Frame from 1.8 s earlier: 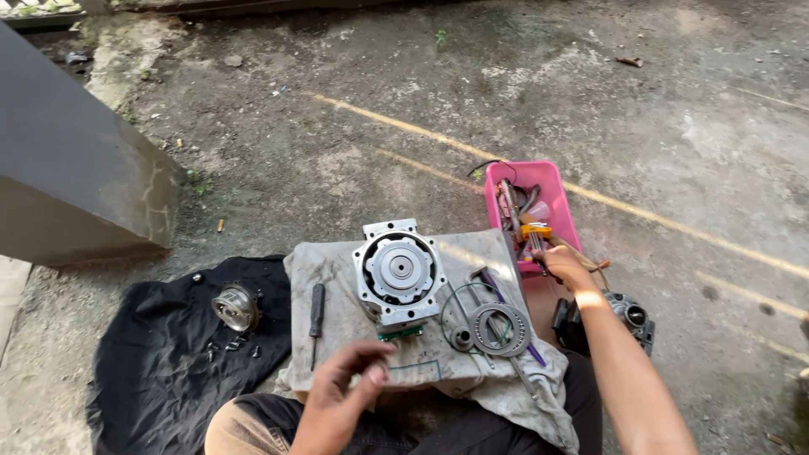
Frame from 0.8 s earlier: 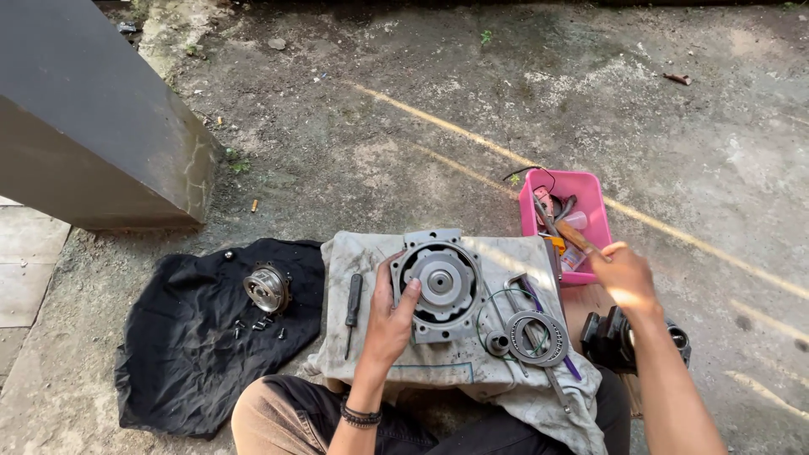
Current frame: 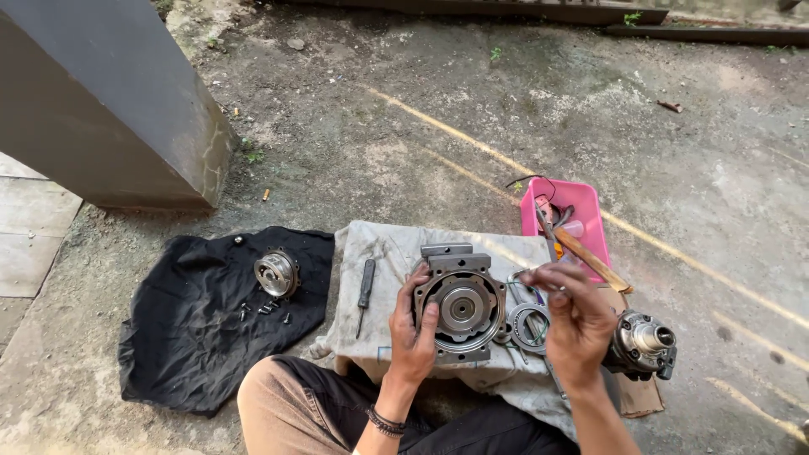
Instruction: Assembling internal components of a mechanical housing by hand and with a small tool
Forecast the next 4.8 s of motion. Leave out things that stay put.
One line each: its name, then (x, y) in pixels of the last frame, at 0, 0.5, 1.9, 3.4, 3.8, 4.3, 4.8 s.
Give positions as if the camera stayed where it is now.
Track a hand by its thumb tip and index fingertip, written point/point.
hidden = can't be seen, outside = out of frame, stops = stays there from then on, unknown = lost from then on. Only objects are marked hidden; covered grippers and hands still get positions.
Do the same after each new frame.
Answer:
round metal housing with inner rotor: (460, 306) (459, 309) (465, 311) (474, 299) (473, 289) (476, 285) (475, 282)
silver hex key: (537, 279) (505, 306) (496, 313) (533, 344) (478, 354) (471, 334) (450, 310)
left hand: (436, 306)/(432, 280) (440, 309)/(437, 284) (440, 313)/(437, 286) (450, 293)/(444, 264) (444, 284)/(440, 255) (446, 284)/(440, 255) (450, 278)/(441, 250)
right hand: (551, 297)/(543, 279) (498, 300)/(488, 289) (492, 308)/(484, 290) (519, 341)/(520, 327) (475, 349)/(471, 334) (471, 337)/(469, 320) (459, 309)/(455, 313)

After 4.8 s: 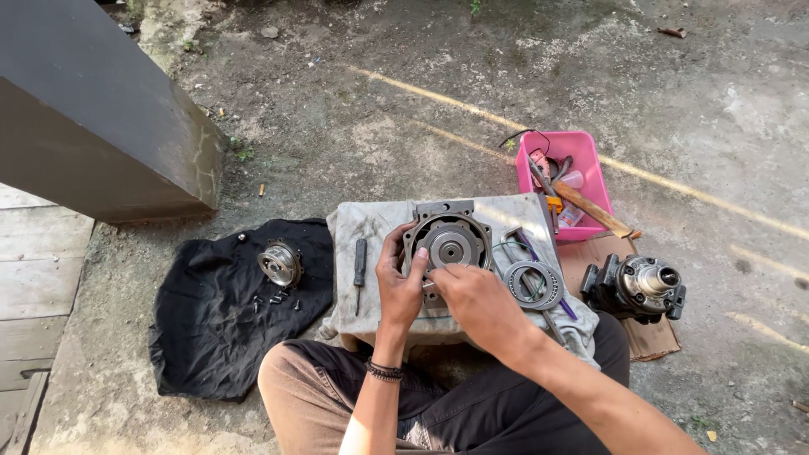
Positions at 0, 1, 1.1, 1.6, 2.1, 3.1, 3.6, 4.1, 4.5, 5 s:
round metal housing with inner rotor: (449, 252) (450, 247) (450, 247) (454, 256) (446, 255) (437, 277) (444, 285) (446, 291) stops
silver hex key: (430, 282) (444, 298) (441, 297) (446, 319) (446, 317) (477, 331) (494, 323) (490, 316) (490, 314) (497, 317)
left hand: (427, 251)/(416, 225) (412, 248)/(416, 223) (413, 250)/(417, 225) (406, 260)/(417, 235) (394, 271)/(408, 246) (443, 261)/(423, 231) (450, 272)/(426, 242) (453, 279)/(430, 249) stops
right hand: (438, 280)/(436, 284) (447, 297)/(441, 284) (443, 295)/(440, 284) (450, 315)/(436, 295) (439, 309)/(434, 294) (485, 351)/(490, 342) (493, 316)/(486, 296) (489, 313)/(486, 295) (491, 312)/(488, 293) (483, 306)/(484, 297)

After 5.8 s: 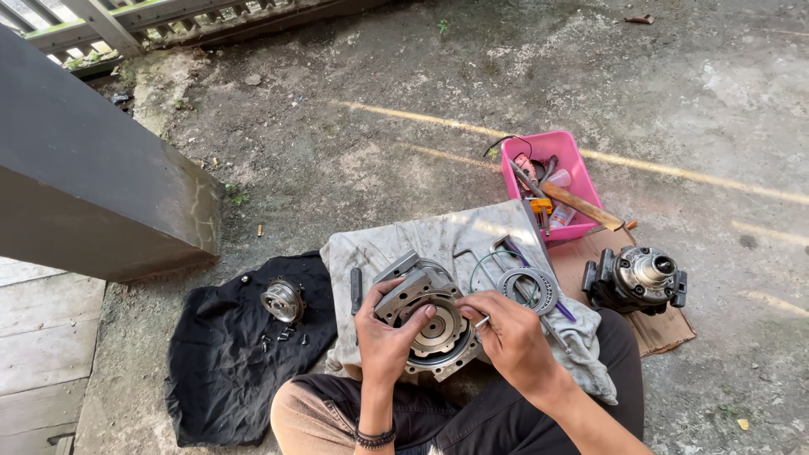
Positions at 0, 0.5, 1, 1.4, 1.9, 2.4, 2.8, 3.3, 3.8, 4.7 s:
round metal housing with inner rotor: (427, 317) (427, 318) (426, 320) (425, 320) (415, 311) (421, 304) (419, 297) (422, 299) (422, 302) (418, 304)
silver hex key: (478, 321) (467, 322) (459, 322) (534, 322) (488, 344) (467, 357) (449, 359) (439, 375) (429, 368) (407, 360)
left hand: (434, 312)/(408, 281) (434, 312)/(408, 283) (433, 313)/(410, 282) (429, 311)/(403, 279) (411, 296)/(388, 273) (415, 287)/(394, 267) (412, 278)/(391, 261) (415, 281)/(393, 263) (414, 286)/(394, 267) (410, 290)/(393, 266)
right hand: (463, 313)/(459, 304) (463, 317)/(455, 301) (451, 316)/(448, 304) (514, 311)/(505, 303) (492, 348)/(488, 344) (450, 353)/(446, 346) (434, 354)/(426, 345) (429, 368)/(419, 354) (424, 362)/(411, 348) (425, 360)/(415, 351)

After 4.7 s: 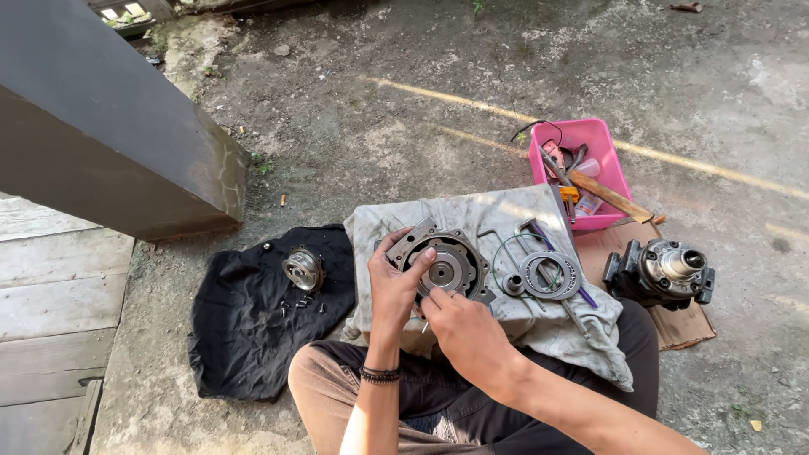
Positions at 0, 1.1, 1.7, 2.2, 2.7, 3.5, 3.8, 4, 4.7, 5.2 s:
round metal housing with inner rotor: (440, 269) (442, 267) (435, 264) (426, 260) (432, 254) (423, 253) (423, 254) (423, 253) (424, 254) (416, 260)
silver hex key: (425, 322) (484, 239) hidden hidden hidden hidden hidden hidden hidden hidden
left hand: (433, 254)/(417, 231) (421, 257)/(419, 223) (367, 233)/(415, 218) (355, 234)/(408, 216) (376, 229)/(403, 217) (382, 228)/(397, 217) (380, 228)/(396, 217) (380, 227)/(395, 216) (382, 228)/(396, 214) (399, 243)/(386, 223)
right hand: (442, 324)/(434, 315) (483, 246)/(496, 253) (456, 260)/(460, 237) (429, 287)/(438, 231) (428, 277)/(447, 228) (420, 278)/(438, 237) (410, 278)/(440, 243) (409, 272)/(439, 244) (416, 274)/(434, 241) (437, 244)/(438, 222)

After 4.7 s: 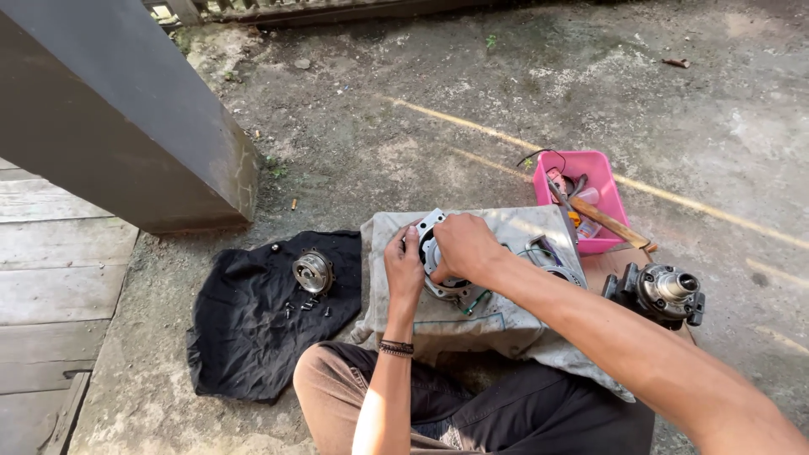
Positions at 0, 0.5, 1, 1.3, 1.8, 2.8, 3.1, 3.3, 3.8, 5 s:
round metal housing with inner rotor: (449, 258) (442, 263) (441, 262) (442, 265) (462, 277) (489, 276) (491, 278) (496, 280) (498, 276) (498, 272)
left hand: (412, 230)/(425, 218) (426, 245)/(413, 227) (427, 248)/(413, 229) (428, 246)/(414, 231) (445, 259)/(434, 232) (447, 257)/(465, 233) (449, 256)/(466, 236) (456, 251)/(474, 234) (460, 246)/(476, 233) (463, 246)/(478, 232)
right hand: (438, 277)/(456, 248) (465, 248)/(465, 228) (463, 247)/(461, 233) (464, 252)/(461, 233) (492, 274)/(488, 241) (486, 308)/(491, 249) (486, 312)/(494, 251) (478, 309)/(504, 257) (470, 299)/(515, 273) (469, 292)/(515, 270)

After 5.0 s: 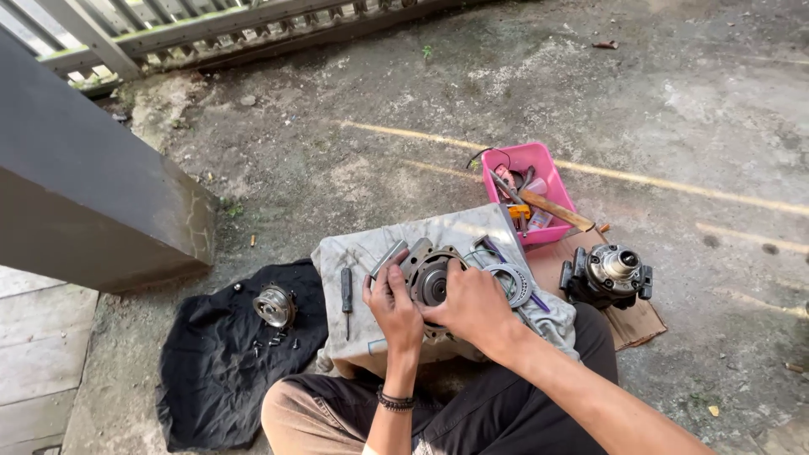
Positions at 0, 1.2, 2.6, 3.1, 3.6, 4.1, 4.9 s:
round metal housing with inner rotor: (436, 284) (427, 283) (420, 285) (411, 287) stops
left hand: (394, 265)/(410, 250) (380, 265)/(398, 248) (368, 272)/(386, 254) (362, 275)/(381, 255) (368, 271)/(386, 254) (370, 270)/(389, 252) (393, 268)/(379, 256)
right hand: (412, 308)/(459, 278) (421, 302)/(439, 261) (441, 310)/(405, 278) (405, 322)/(405, 273) (441, 307)/(419, 275) (426, 304)/(422, 271) (457, 334)/(457, 312)

